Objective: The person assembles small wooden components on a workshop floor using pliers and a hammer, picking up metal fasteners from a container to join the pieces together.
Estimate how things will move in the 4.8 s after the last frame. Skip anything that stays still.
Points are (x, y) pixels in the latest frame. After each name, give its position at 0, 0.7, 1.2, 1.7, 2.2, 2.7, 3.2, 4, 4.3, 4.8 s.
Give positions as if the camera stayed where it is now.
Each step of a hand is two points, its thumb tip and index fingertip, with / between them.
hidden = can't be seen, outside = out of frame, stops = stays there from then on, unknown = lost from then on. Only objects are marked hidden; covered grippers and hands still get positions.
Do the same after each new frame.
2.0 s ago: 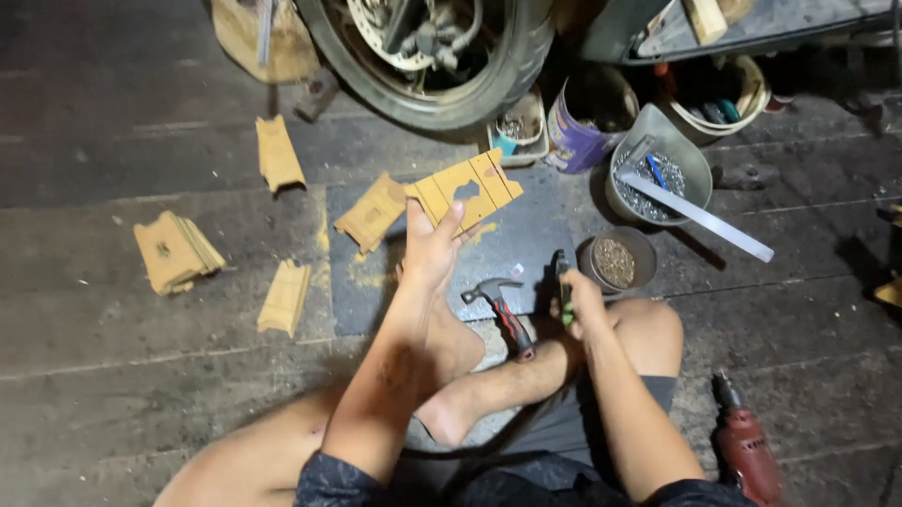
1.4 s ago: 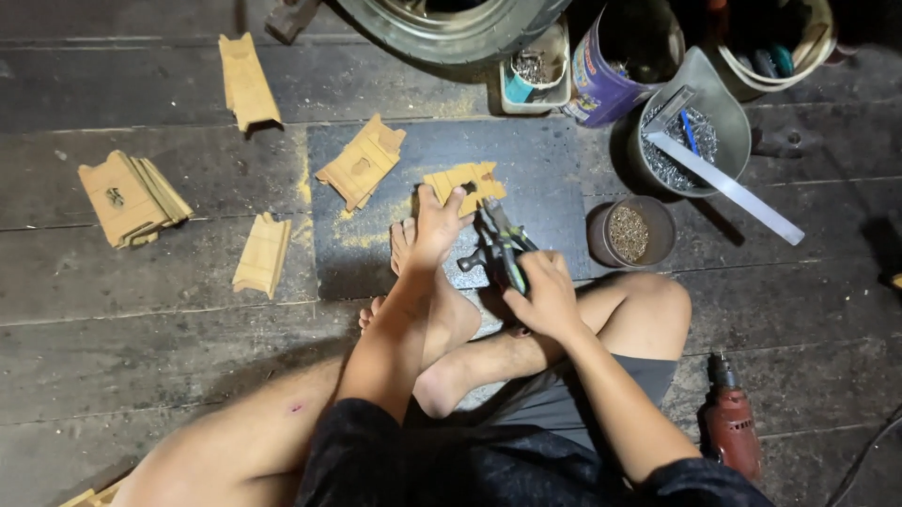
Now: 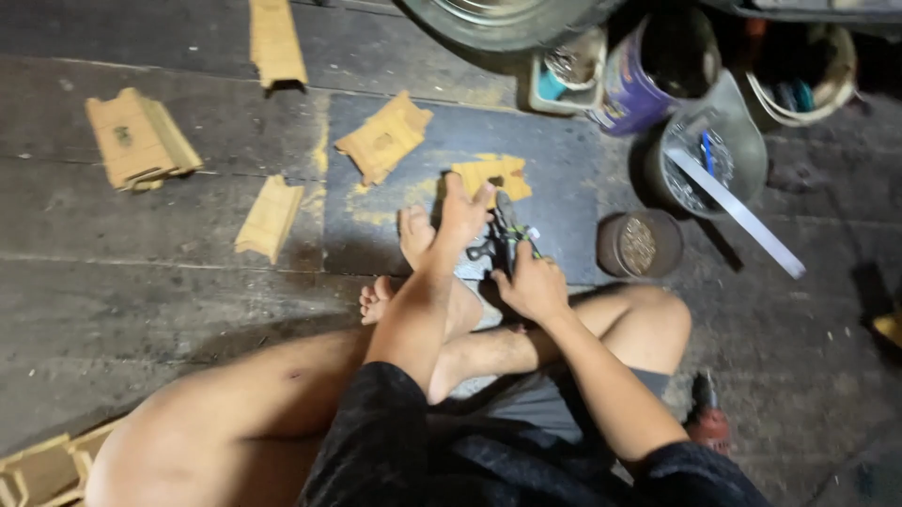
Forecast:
wooden box assembly with keyhole cutout: (490, 182) (525, 168) (506, 181) (494, 187) stops
green and black pliers: (507, 237) (501, 251) (544, 218) (566, 199) (575, 184) stops
left hand: (486, 181)/(464, 177) (528, 175)/(508, 164) (504, 182)/(487, 176) (504, 204)/(468, 181) (487, 196)/(471, 183) (494, 188)/(474, 174) (484, 190)/(467, 178) (488, 194)/(472, 182) stops
right hand: (495, 274)/(521, 259) (534, 274)/(540, 258) (547, 247)/(554, 231) (552, 217)/(560, 212) (632, 235)/(636, 219) (631, 252)/(631, 252) (642, 234)/(637, 222) (546, 202)/(556, 192) (510, 199)/(524, 197) (510, 200)/(527, 200)

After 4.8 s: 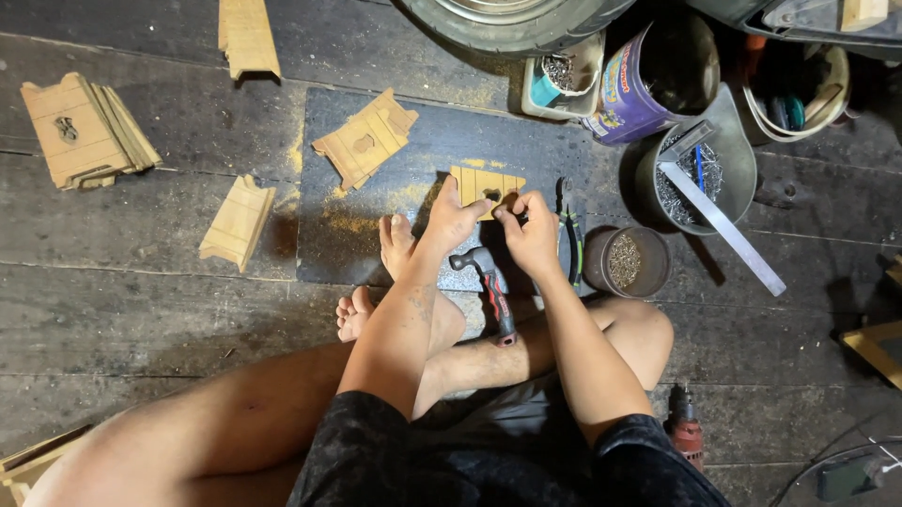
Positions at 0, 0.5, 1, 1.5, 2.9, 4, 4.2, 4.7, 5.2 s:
wooden box assembly with keyhole cutout: (488, 192) (490, 194) (488, 192) (486, 194) (475, 191) (542, 237) stops
green and black pliers: (568, 225) (568, 225) (568, 225) (568, 225) (568, 225) (582, 312) (583, 312) (591, 312) (610, 316)
claw hammer with red and black handle: (495, 292) (495, 292) (572, 256) (560, 251) (540, 316) stops
left hand: (483, 201)/(464, 190) (482, 203)/(464, 190) (486, 198)/(467, 188) (486, 196)/(468, 186) (483, 209)/(459, 187) (540, 271)/(524, 260) (536, 279)/(508, 262) (546, 287)/(524, 272) (559, 293)/(526, 298)
right hand: (502, 211)/(520, 212) (499, 253)/(526, 234) (553, 272)/(595, 231) (534, 268)/(569, 235) (543, 263)/(555, 263) (557, 354)/(580, 339) (563, 359)/(581, 341) (572, 356)/(593, 338) (584, 353)/(608, 339)

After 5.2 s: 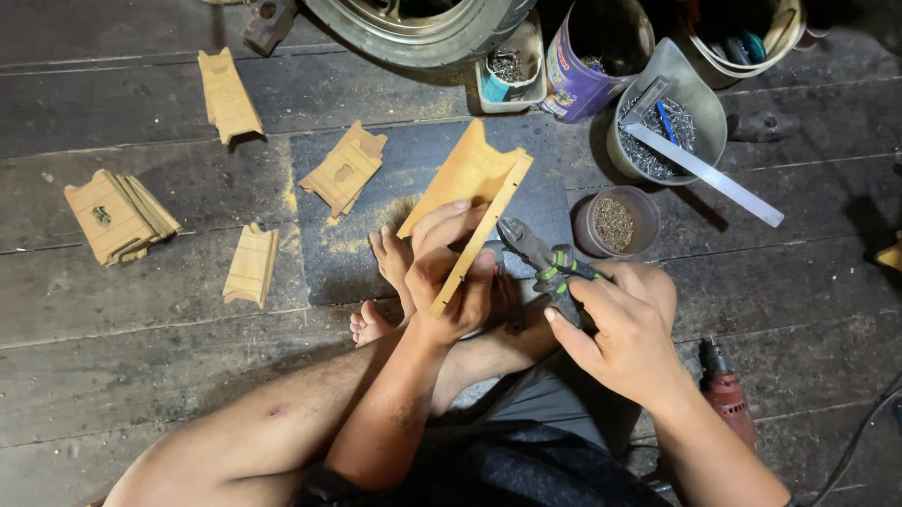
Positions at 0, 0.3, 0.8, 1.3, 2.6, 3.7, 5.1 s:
wooden box assembly with keyhole cutout: (468, 201) (480, 208) (454, 218) (462, 236) (463, 237) (468, 189) (445, 199)
green and black pliers: (554, 266) (548, 272) (552, 274) (543, 281) (538, 286) (534, 232) (536, 187)
left hand: (494, 253)/(468, 264) (491, 265)/(465, 274) (466, 255)/(381, 235) (493, 271)/(469, 271) (482, 289)/(456, 274) (469, 217)/(399, 220) (446, 223)/(425, 199)
right hand: (548, 308)/(567, 291) (542, 302)/(555, 297) (542, 301)/(556, 295) (534, 313)/(547, 306) (522, 319)/(546, 326) (539, 271)/(547, 252) (618, 225)/(621, 232)

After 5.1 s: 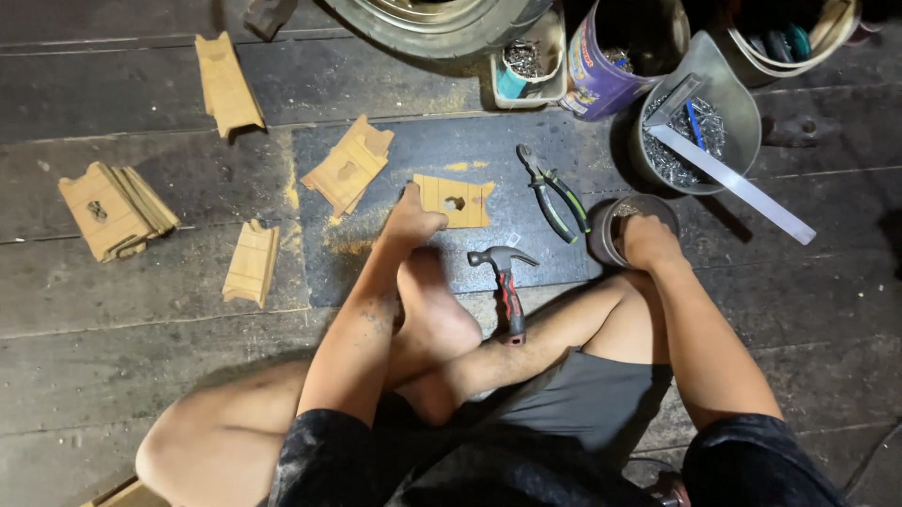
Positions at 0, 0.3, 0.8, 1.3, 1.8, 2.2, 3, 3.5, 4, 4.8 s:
claw hammer with red and black handle: (507, 292) (507, 292) (507, 292) (507, 292) (507, 292) (507, 292) (507, 292) (518, 273) (527, 247) (506, 252)
left hand: (453, 228)/(432, 202) (445, 208)/(420, 190) (448, 213)/(430, 209) (463, 213)/(442, 208) (460, 211)/(440, 207) (465, 209)/(444, 205) (461, 210)/(437, 201) (458, 211)/(438, 206) (459, 207)/(439, 205) (456, 218)/(437, 215)
right hand: (634, 236)/(637, 243) (631, 235)/(632, 242) (630, 244)/(629, 249) (629, 235)/(629, 221) (633, 235)/(638, 216) (476, 222)/(486, 216) (475, 246)/(500, 222) (515, 297)/(523, 262) (503, 267)/(532, 227) (498, 277)/(507, 232)

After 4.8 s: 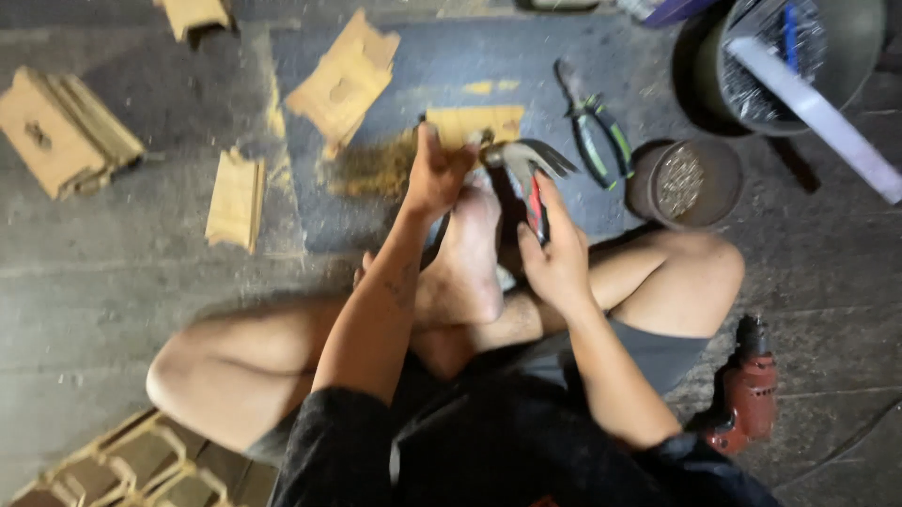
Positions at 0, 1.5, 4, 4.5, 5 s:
wooden box assembly with keyhole cutout: (475, 131) (469, 131) (368, 210) (368, 218) (360, 221)
claw hammer with red and black handle: (536, 197) (543, 196) (533, 244) stops
left hand: (474, 147)/(451, 142) (471, 148)/(447, 140) (378, 229)/(336, 215) (377, 233)/(334, 218) (354, 250)/(310, 205)
right hand: (521, 226)/(539, 173) (533, 221)/(540, 192) unknown

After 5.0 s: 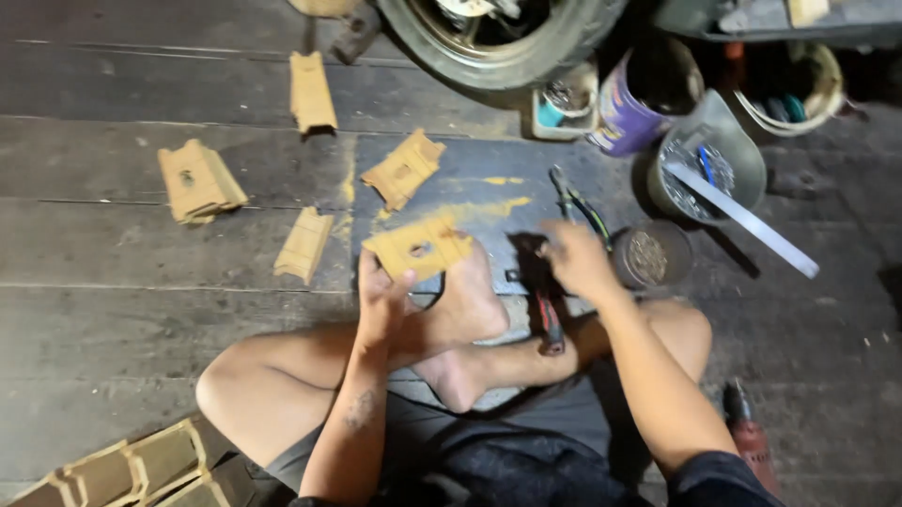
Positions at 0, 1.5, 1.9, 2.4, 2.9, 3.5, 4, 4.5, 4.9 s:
wooden box assembly with keyhole cutout: (419, 249) (344, 285) (248, 332) (255, 265) (496, 202) stops
plain notched wooden panel: (302, 244) (302, 244) (325, 227) (325, 227) (509, 226) (498, 225) stops
left hand: (413, 268)/(385, 236) (350, 289)/(305, 268) (231, 334)/(217, 315) (278, 300)/(204, 249) (498, 231)/(503, 181) (489, 230)/(478, 197) (481, 233)/(479, 216) (475, 232)/(469, 229) (474, 230)/(466, 232)
right hand: (547, 244)/(544, 224) (318, 238)/(299, 223) (303, 275)/(282, 272) (334, 222)/(323, 208) (508, 233)/(514, 223) (523, 230)/(529, 221) (528, 229)/(533, 217) (527, 227)/(534, 221) (530, 226)/(534, 224)

